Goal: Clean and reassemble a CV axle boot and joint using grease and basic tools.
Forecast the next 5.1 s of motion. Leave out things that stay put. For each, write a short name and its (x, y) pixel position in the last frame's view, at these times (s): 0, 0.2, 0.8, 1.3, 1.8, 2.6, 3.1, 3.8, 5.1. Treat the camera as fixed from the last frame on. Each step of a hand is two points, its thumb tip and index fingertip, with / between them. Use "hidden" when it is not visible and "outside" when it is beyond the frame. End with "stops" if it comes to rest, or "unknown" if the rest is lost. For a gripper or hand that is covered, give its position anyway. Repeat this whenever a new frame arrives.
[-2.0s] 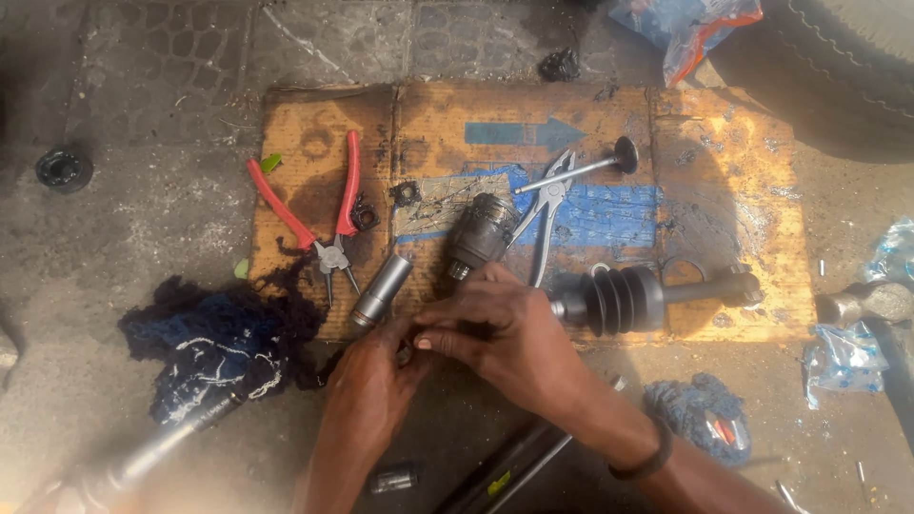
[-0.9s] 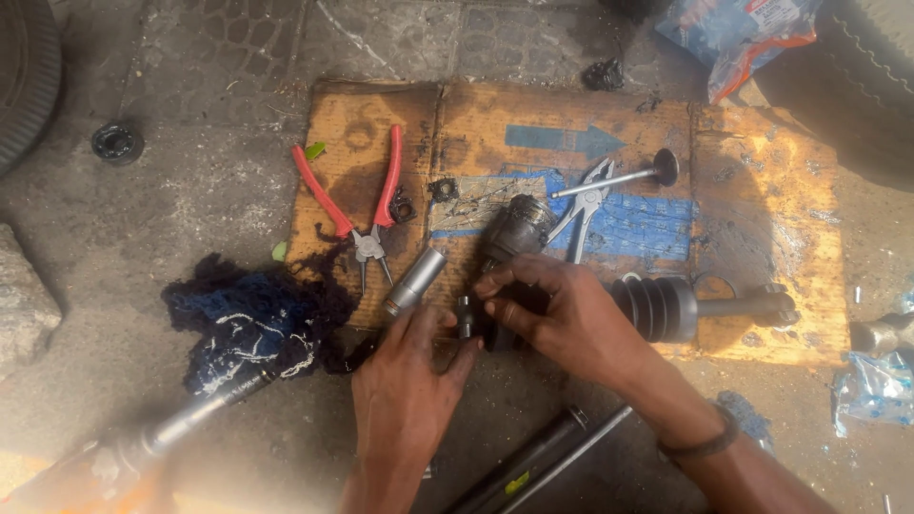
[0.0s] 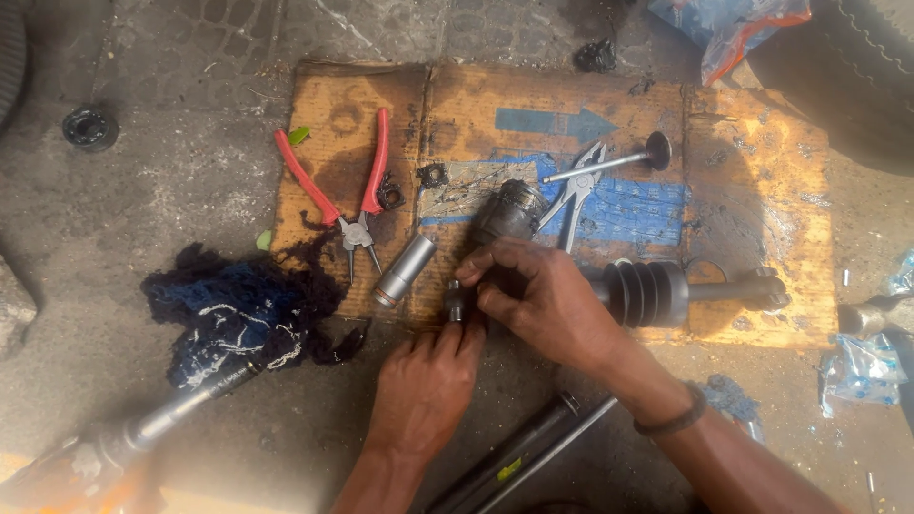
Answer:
CV axle shaft with black rubber boots: (606, 293) (611, 296) (614, 297) (620, 295) stops
small metal bearing ring: hidden hidden (421, 351) (417, 344) (415, 347) (431, 344) (439, 339) (450, 332) (463, 322)
left hand: (456, 355)/(468, 324) (452, 356)/(465, 327) (451, 336)/(440, 335) (461, 326)/(443, 337) (449, 328)/(446, 327) (464, 321)/(475, 333) (442, 325)/(458, 334) (459, 339)/(445, 328) (466, 342)/(456, 280)

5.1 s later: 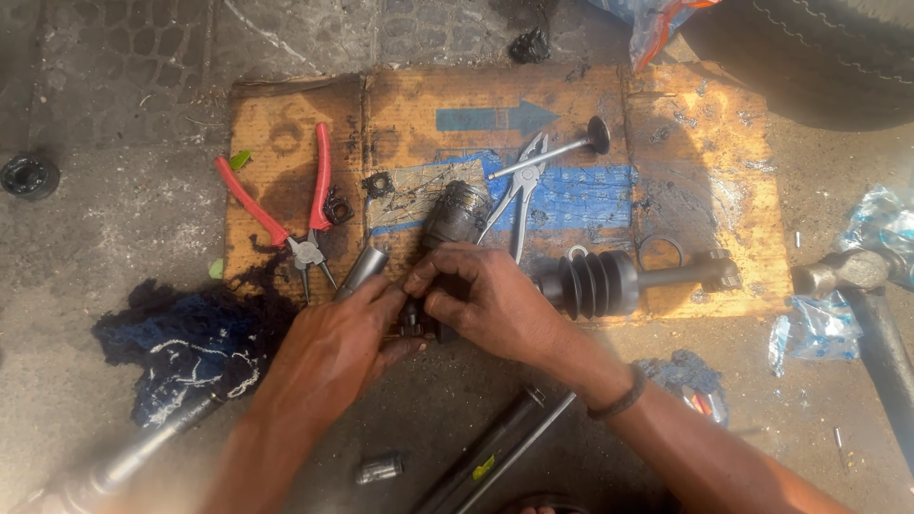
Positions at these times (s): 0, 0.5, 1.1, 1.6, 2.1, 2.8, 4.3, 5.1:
left hand: (414, 350)/(399, 289) (421, 357)/(393, 306) (393, 295)/(419, 300) (397, 293)/(429, 298) (418, 355)/(398, 308) (387, 282)/(415, 292) (403, 363)/(399, 293) (407, 363)/(401, 290)
right hand: (426, 303)/(416, 289) (426, 305)/(413, 290) (428, 369)/(409, 338) (421, 360)/(410, 339) (441, 363)/(398, 291) (455, 361)/(406, 292) (461, 380)/(414, 324) (462, 382)/(414, 324)

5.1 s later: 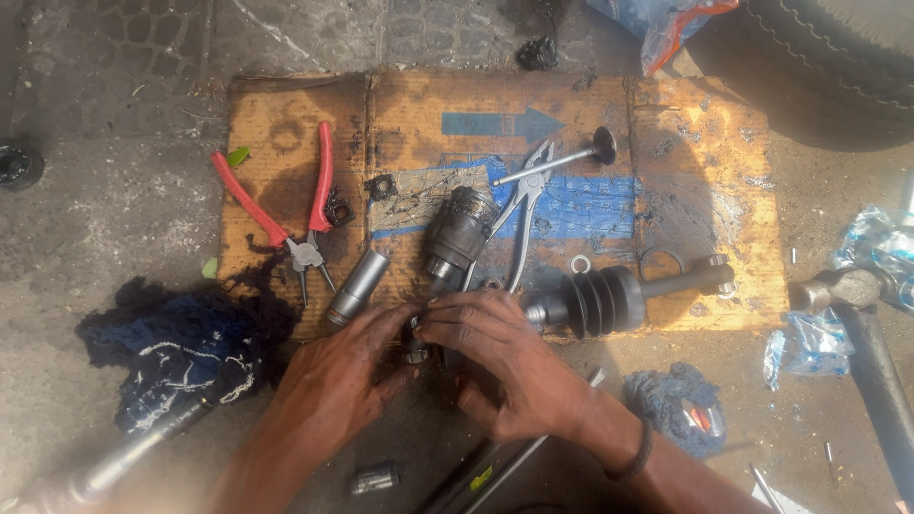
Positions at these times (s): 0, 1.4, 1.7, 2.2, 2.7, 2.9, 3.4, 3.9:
small metal bearing ring: hidden (366, 328) (401, 310) (414, 325) (413, 337) (410, 332) (408, 334) (412, 325)
left hand: (415, 372)/(411, 298) (371, 315)/(383, 307) (397, 319)/(392, 287) (414, 338)/(414, 309) (413, 380)/(412, 313) (409, 377)/(398, 316) (406, 378)/(391, 316) (412, 376)/(406, 303)
right hand: (473, 394)/(426, 334) (497, 373)/(456, 297) (497, 375)/(456, 298) (498, 373)/(458, 301) (498, 373)/(459, 303) (501, 372)/(461, 301) (498, 378)/(461, 306) (501, 361)/(461, 290)

